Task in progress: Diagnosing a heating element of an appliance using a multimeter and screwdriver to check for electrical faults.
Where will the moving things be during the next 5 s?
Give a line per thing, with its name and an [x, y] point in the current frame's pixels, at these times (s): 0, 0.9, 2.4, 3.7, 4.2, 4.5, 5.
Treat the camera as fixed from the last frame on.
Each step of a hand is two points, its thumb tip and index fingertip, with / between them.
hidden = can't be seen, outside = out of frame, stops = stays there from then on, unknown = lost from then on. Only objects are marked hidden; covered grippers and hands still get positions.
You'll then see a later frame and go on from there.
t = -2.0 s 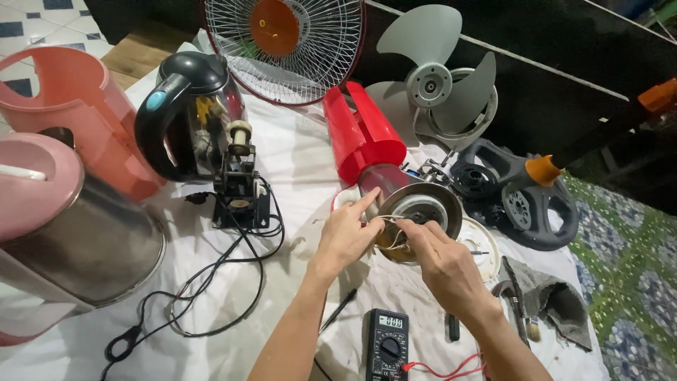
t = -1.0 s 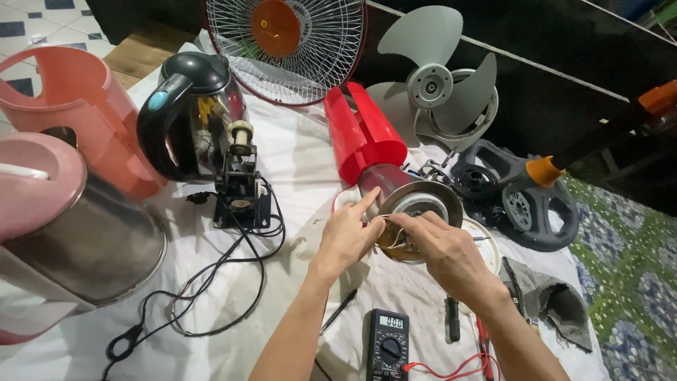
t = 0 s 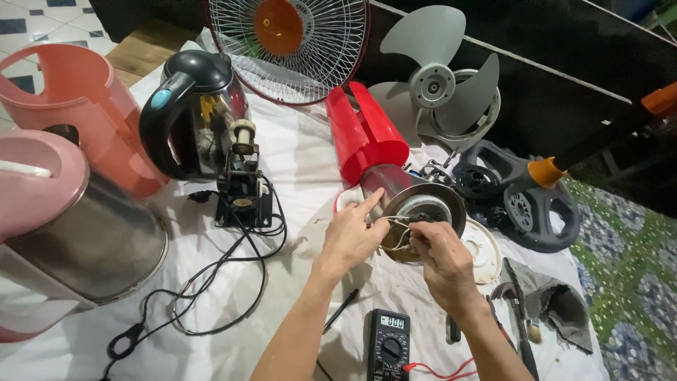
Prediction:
slim clear-handled screwdriver: hidden hidden [522, 277] [483, 265] [475, 263] [473, 261] [462, 262]
right hand: [417, 240]/[413, 227] [414, 238]/[416, 227] [546, 278]/[510, 291] [501, 282]/[496, 278] [489, 280]/[486, 278] [487, 279]/[484, 279] [471, 289]/[459, 280]

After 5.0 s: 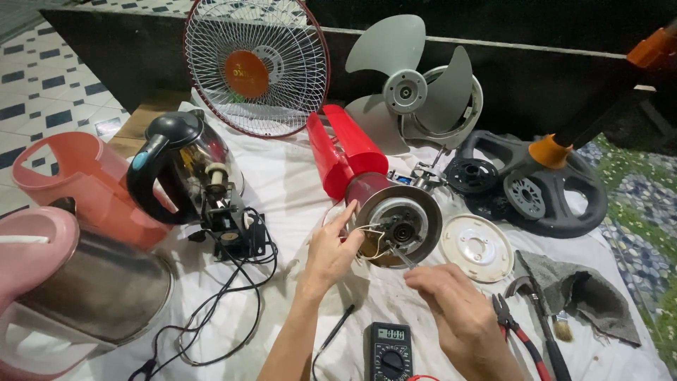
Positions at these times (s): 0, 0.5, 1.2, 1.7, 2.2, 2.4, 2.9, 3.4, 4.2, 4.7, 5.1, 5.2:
slim clear-handled screwdriver: [410, 265] [407, 259] [424, 264] [420, 264] [425, 260] [420, 263] [426, 263] [423, 265] [413, 263] [426, 261] [414, 263] [424, 267]
right hand: [422, 292]/[410, 283] [418, 286]/[416, 274] [420, 273]/[425, 268] [424, 279]/[428, 260] [426, 267]/[432, 253] [431, 280]/[422, 263] [420, 267]/[433, 266] [423, 279]/[429, 260] [422, 281]/[418, 270] [425, 264]/[434, 256] [431, 284]/[418, 275] [431, 284]/[428, 264]

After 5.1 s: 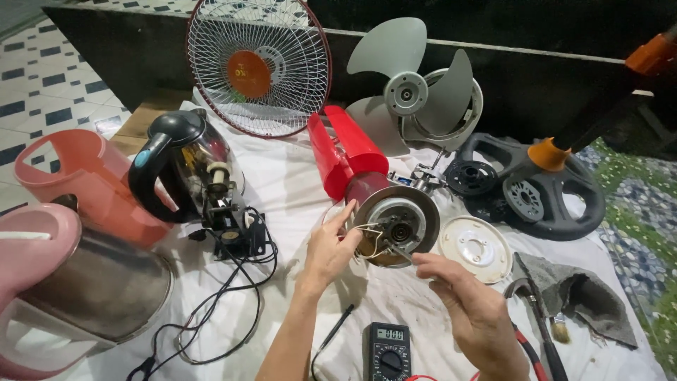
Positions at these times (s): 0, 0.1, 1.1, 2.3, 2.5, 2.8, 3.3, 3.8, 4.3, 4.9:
slim clear-handled screwdriver: [416, 261] [425, 266] [466, 255] [453, 256] [454, 254] [457, 253] [429, 265] [424, 261] [407, 263] [422, 262]
right hand: [433, 283]/[420, 273] [432, 283]/[430, 263] [482, 265]/[480, 254] [461, 270]/[464, 252] [461, 265]/[466, 250] [459, 260]/[464, 249] [435, 273]/[436, 264] [434, 272]/[433, 261] [410, 286]/[406, 281] [420, 265]/[429, 257]

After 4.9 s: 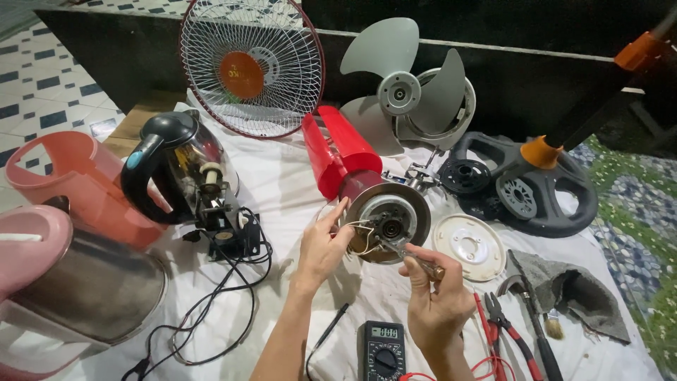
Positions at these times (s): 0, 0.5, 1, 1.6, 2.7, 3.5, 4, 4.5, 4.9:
slim clear-handled screwdriver: [414, 259] [400, 258] [409, 262] [415, 262] [412, 262] [412, 261] [405, 257] [464, 249] [459, 241]
left hand: [346, 229]/[349, 199] [347, 230]/[348, 198] [346, 229]/[347, 198] [346, 229]/[349, 199] [346, 230]/[348, 199] [347, 229]/[349, 199] [360, 284]/[343, 200] [347, 222]/[358, 184] [344, 225]/[351, 182]
right hand: [411, 262]/[420, 254] [402, 270]/[400, 256] [401, 264]/[410, 257] [428, 270]/[422, 258] [425, 273]/[419, 269] [410, 262]/[417, 257] [404, 258]/[409, 250] [478, 252]/[478, 246] [468, 247]/[465, 238]

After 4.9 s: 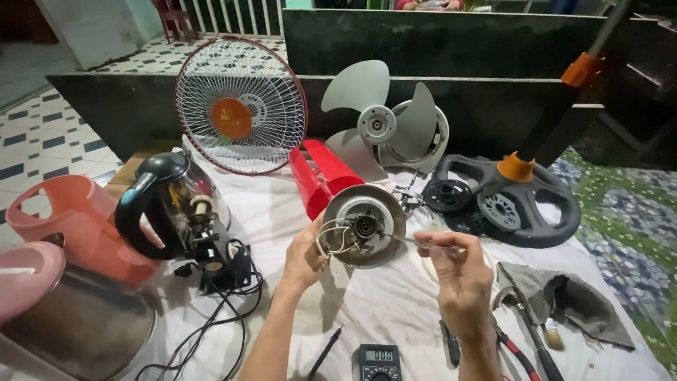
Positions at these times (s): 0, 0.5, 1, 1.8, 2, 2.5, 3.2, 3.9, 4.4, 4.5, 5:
steel kettle body with exposed heating element: [363, 224] [363, 225] [364, 226] [366, 226] [366, 227] [367, 228] [370, 230] [374, 231] [375, 233] [376, 233] [370, 235]
slim clear-handled screwdriver: [427, 244] [421, 249] [417, 249] [412, 250] [415, 250] [399, 260] [389, 259] [387, 263] [398, 261] [398, 261] [387, 262]
left hand: [328, 247]/[331, 204] [324, 250]/[332, 205] [321, 256]/[331, 207] [323, 254]/[333, 207] [323, 253]/[335, 206] [320, 253]/[334, 207] [322, 257]/[332, 210] [328, 256]/[333, 210] [330, 258]/[335, 211] stops
right hand: [436, 249]/[433, 241] [426, 252]/[424, 245] [425, 255]/[423, 248] [412, 258]/[416, 250] [413, 256]/[419, 248] [402, 269]/[402, 258] [392, 266]/[390, 257] [387, 267]/[389, 260] [391, 261]/[400, 255] [390, 262]/[402, 256] [386, 269]/[384, 259]

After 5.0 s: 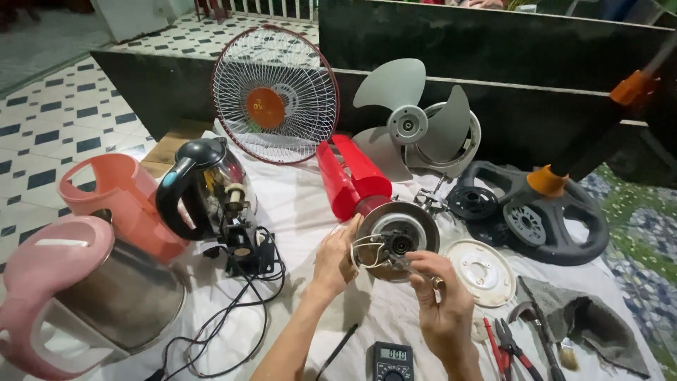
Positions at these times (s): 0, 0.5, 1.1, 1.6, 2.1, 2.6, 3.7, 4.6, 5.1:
slim clear-handled screwdriver: [419, 271] [398, 269] [399, 271] [413, 274] [446, 262] [452, 264] [435, 264] [446, 264] [434, 262]
right hand: [418, 278]/[415, 267] [411, 290]/[404, 281] [410, 291]/[408, 285] [411, 278]/[420, 271] [463, 277]/[467, 272] [462, 271]/[461, 268] [442, 278]/[442, 273] [448, 266]/[453, 258] [450, 280]/[438, 264]

